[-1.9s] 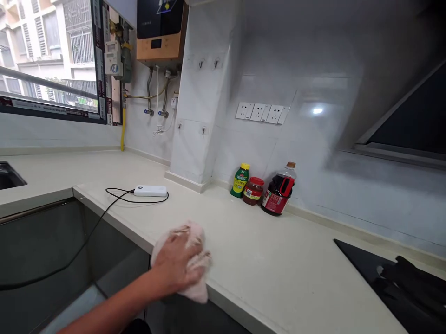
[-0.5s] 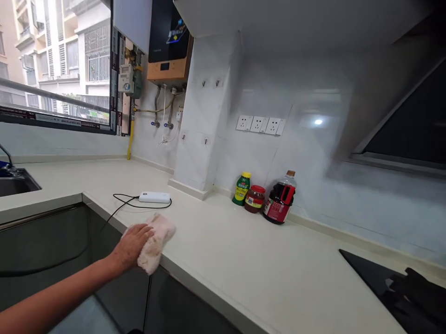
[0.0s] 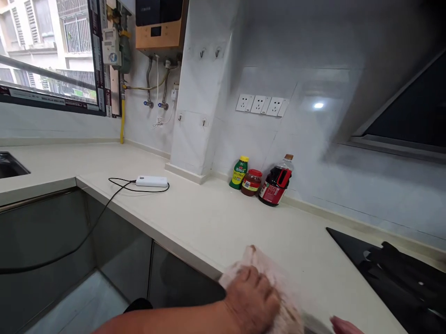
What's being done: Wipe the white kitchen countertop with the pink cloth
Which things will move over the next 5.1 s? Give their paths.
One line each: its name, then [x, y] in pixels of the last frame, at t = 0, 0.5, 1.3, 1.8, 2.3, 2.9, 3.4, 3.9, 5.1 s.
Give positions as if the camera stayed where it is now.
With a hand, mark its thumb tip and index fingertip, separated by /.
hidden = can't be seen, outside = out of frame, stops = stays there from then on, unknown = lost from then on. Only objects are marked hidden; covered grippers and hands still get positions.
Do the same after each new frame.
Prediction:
pink cloth: [265, 292] [267, 294] [229, 272] outside outside outside outside [299, 263] hidden
left hand: [276, 301]/[273, 294] [225, 261]/[229, 245] [197, 217]/[198, 217] [198, 219]/[197, 216] [197, 218]/[196, 215] [198, 221]/[197, 216] [198, 222]/[197, 217] [198, 223]/[197, 218] [195, 227]/[196, 219]

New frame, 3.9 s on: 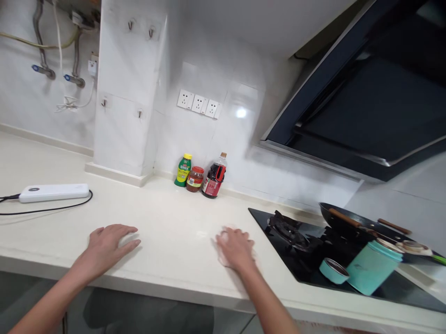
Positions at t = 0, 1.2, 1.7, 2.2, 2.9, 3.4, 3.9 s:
pink cloth: [233, 249] hidden hidden [187, 208] [224, 217] [219, 222] [212, 228]

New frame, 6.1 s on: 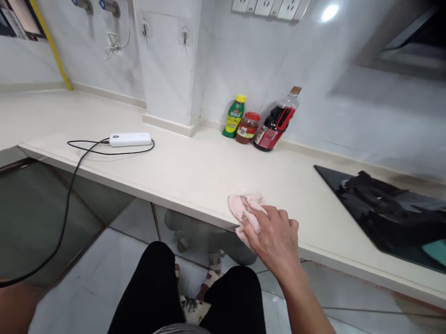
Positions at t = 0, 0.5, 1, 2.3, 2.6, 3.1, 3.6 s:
pink cloth: [249, 216] [228, 202] [291, 215] [249, 202] [207, 196] [298, 223] [312, 212]
right hand: [245, 221]/[247, 210] [227, 206]/[226, 195] [283, 215]/[295, 206] [247, 196]/[248, 186] [194, 211]/[192, 195] [304, 222]/[300, 215] [314, 214]/[316, 204]

